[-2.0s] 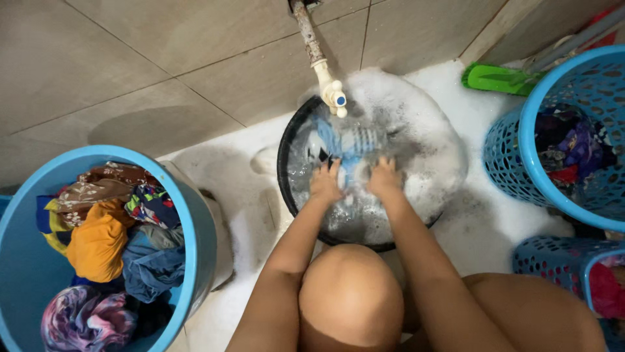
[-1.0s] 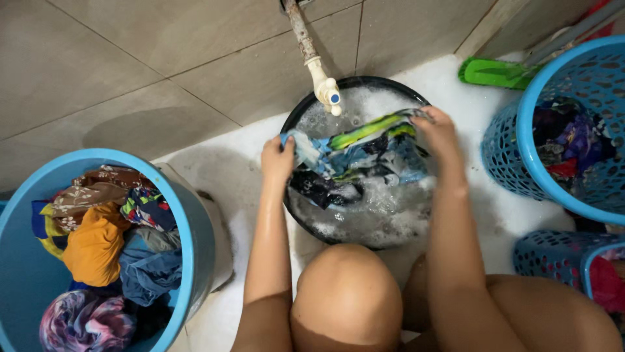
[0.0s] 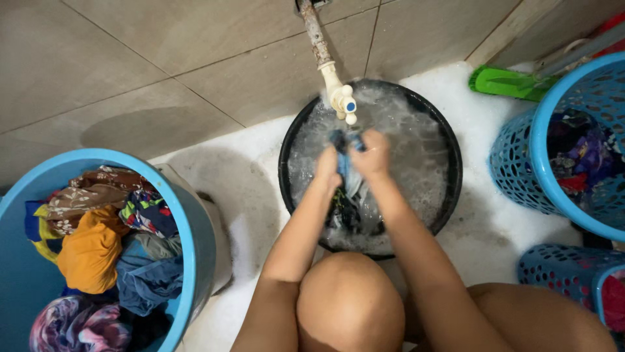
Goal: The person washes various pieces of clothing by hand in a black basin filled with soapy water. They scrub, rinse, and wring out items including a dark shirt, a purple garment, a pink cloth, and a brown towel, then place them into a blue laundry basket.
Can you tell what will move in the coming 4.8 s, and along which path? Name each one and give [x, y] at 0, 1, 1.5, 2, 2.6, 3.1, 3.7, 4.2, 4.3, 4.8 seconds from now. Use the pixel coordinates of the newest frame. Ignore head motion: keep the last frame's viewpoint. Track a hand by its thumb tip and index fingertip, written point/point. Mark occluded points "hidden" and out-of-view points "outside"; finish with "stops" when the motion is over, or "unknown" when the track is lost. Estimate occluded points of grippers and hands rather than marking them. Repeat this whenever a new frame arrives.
black, grey and blue printed jersey: [347, 176] [340, 169] [361, 149] [339, 147] [356, 148] [347, 151] [358, 150] [359, 162] [363, 171] [361, 171]
left hand: [339, 138]/[339, 136] [336, 130]/[350, 130] [345, 163]/[315, 153] [332, 152]/[346, 151] [344, 164]/[353, 166] [354, 169]/[362, 165] [322, 169]/[302, 148] [355, 201]/[349, 176] [359, 192]/[350, 164] [306, 150]/[313, 143]
right hand: [351, 140]/[360, 138] [334, 146]/[339, 138] [380, 150]/[409, 156] [325, 164]/[331, 155] [336, 173]/[338, 178] [345, 179]/[360, 174] [376, 175]/[383, 156] [363, 170]/[367, 168] [361, 170]/[364, 160] [396, 169]/[394, 154]

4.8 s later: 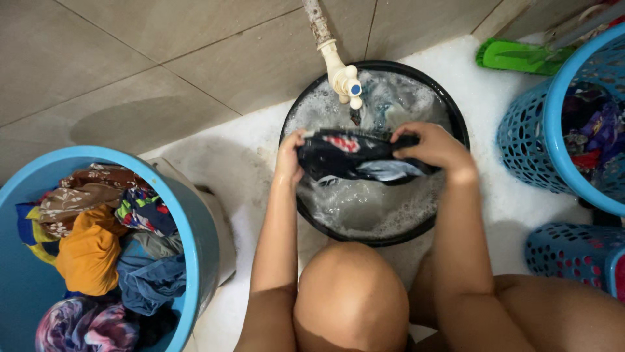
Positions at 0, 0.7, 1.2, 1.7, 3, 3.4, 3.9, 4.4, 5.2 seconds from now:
black, grey and blue printed jersey: [359, 156] [358, 147] [375, 141] [353, 150] [372, 187] [368, 161] [375, 156] [407, 172] [427, 180]
left hand: [301, 137]/[308, 129] [338, 160]/[336, 159] [304, 172]/[315, 145] [336, 180]/[334, 156] [394, 193]/[395, 154] [360, 206]/[359, 151] [353, 197]/[346, 184] [382, 176]/[358, 130] [439, 190]/[445, 138]
right hand: [396, 154]/[394, 138] [387, 164]/[400, 159] [436, 133]/[432, 106] [379, 180]/[381, 170] [395, 161]/[399, 142] [389, 168]/[392, 162] [374, 185]/[379, 182] [445, 206]/[416, 179] [442, 163]/[391, 151]

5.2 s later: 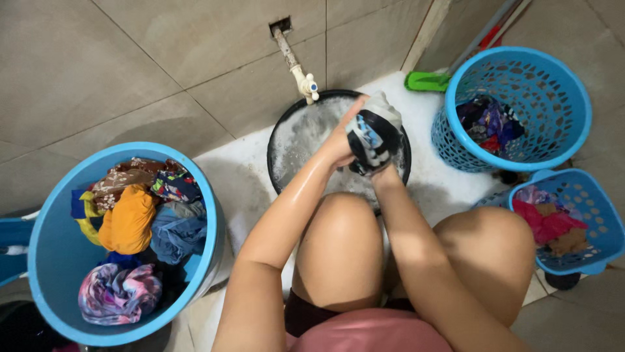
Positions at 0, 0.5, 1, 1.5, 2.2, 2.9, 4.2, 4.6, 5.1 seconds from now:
black, grey and blue printed jersey: [373, 135] [361, 141] [368, 123] [383, 140] [376, 155] [510, 126] [509, 137] stops
bright pink cloth: [544, 222] [544, 222] [544, 222] [544, 222] [544, 222] [522, 216] [466, 131] [331, 142] [332, 158]
brown cloth: [568, 241] [568, 241] [568, 241] [568, 241] [568, 241] [568, 241] [566, 110] [353, 149] [341, 122]
left hand: [375, 128]/[373, 98] [334, 114]/[350, 117] [351, 104]/[358, 105] [390, 122]/[390, 130] [388, 135]/[387, 133] [526, 128]/[520, 121] [442, 163]/[450, 152] [318, 154]/[312, 138] [318, 178]/[316, 163]
right hand: [382, 127]/[353, 130] [389, 126]/[366, 125] [405, 124]/[383, 121] [374, 173]/[382, 164] [367, 175]/[372, 168] [552, 197]/[554, 191] [495, 141]/[502, 124] [347, 140]/[351, 129] [340, 167]/[341, 156]

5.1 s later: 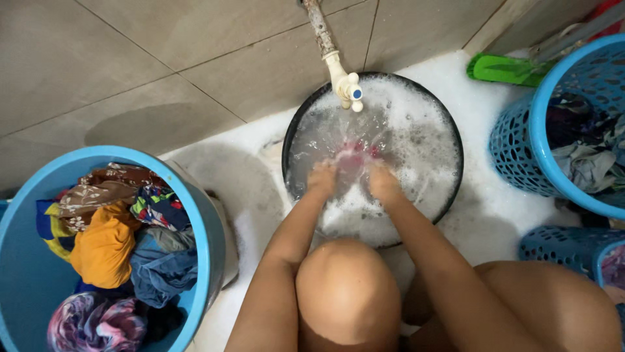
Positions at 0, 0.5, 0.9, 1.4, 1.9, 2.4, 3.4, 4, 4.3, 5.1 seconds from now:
bright pink cloth: [355, 156] [354, 151] [346, 152] [347, 160] [346, 153] [335, 158] [332, 153] [357, 144] [358, 141] [363, 145]
brown cloth: [400, 186] [409, 168] stops
left hand: [337, 180]/[337, 162] [321, 157]/[319, 144] [337, 131]/[336, 139] [343, 141]/[354, 141] [331, 147]/[338, 147] [342, 135]/[357, 135] [334, 148]/[346, 144] [320, 149]/[305, 132] [352, 153]/[339, 143] [326, 149]/[322, 147]
right hand: [365, 173]/[367, 159] [387, 125]/[389, 121] [354, 162]/[355, 152] [338, 149]/[344, 149] [359, 161]/[383, 133] [332, 155]/[339, 147] [308, 188]/[318, 176] [404, 116]/[415, 113] [367, 157]/[378, 155] [392, 136]/[408, 127]

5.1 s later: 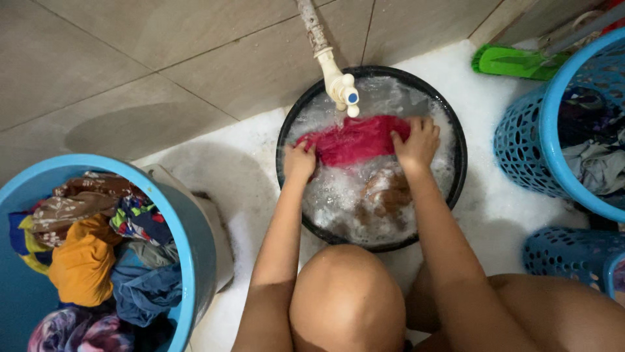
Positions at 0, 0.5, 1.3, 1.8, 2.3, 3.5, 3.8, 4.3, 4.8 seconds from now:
bright pink cloth: [353, 141] [357, 154] [335, 152] [355, 156] [361, 157] [612, 160] [558, 107] stops
brown cloth: [387, 195] [387, 195] [387, 195] [387, 195] [387, 195] [387, 195] [387, 195] [387, 195] [354, 190]
left hand: [315, 145]/[311, 143] [332, 167]/[324, 159] [306, 124]/[329, 124] [363, 146]/[357, 143] [372, 138]/[382, 144] [604, 227]/[579, 222] [490, 160]/[473, 157] [362, 190]/[356, 168] [332, 144]/[349, 138]
right hand: [384, 132]/[402, 123] [370, 178]/[379, 158] [338, 175]/[335, 151] [368, 134]/[354, 136] [364, 196]/[361, 179] outside [545, 133]/[535, 122] [380, 191]/[382, 178] [321, 178]/[325, 158]

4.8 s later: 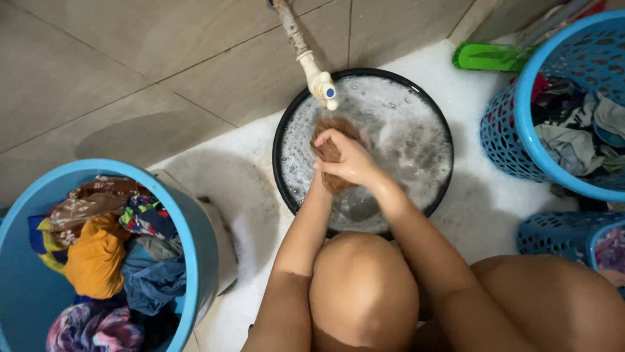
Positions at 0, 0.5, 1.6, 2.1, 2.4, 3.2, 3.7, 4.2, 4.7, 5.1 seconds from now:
brown cloth: [335, 154] [347, 153] [344, 159] [333, 158] [350, 157] [332, 149] [358, 134] [350, 171] [340, 149] [353, 145]
left hand: [328, 136]/[344, 130] [325, 157]/[307, 141] [326, 151]/[312, 138] [320, 153]/[335, 144] [333, 140]/[332, 138] [329, 136]/[334, 133] [348, 145]/[347, 139] [316, 160]/[299, 139] [341, 145]/[347, 136] [322, 137]/[292, 118]
right hand: [317, 165]/[319, 146] [377, 160]/[378, 143] [373, 152]/[394, 134] [302, 189]/[313, 184] [362, 127]/[370, 127] [335, 187]/[339, 182] [378, 135]/[379, 137] [363, 152]/[374, 128] [312, 172]/[323, 172] [381, 132]/[398, 120]

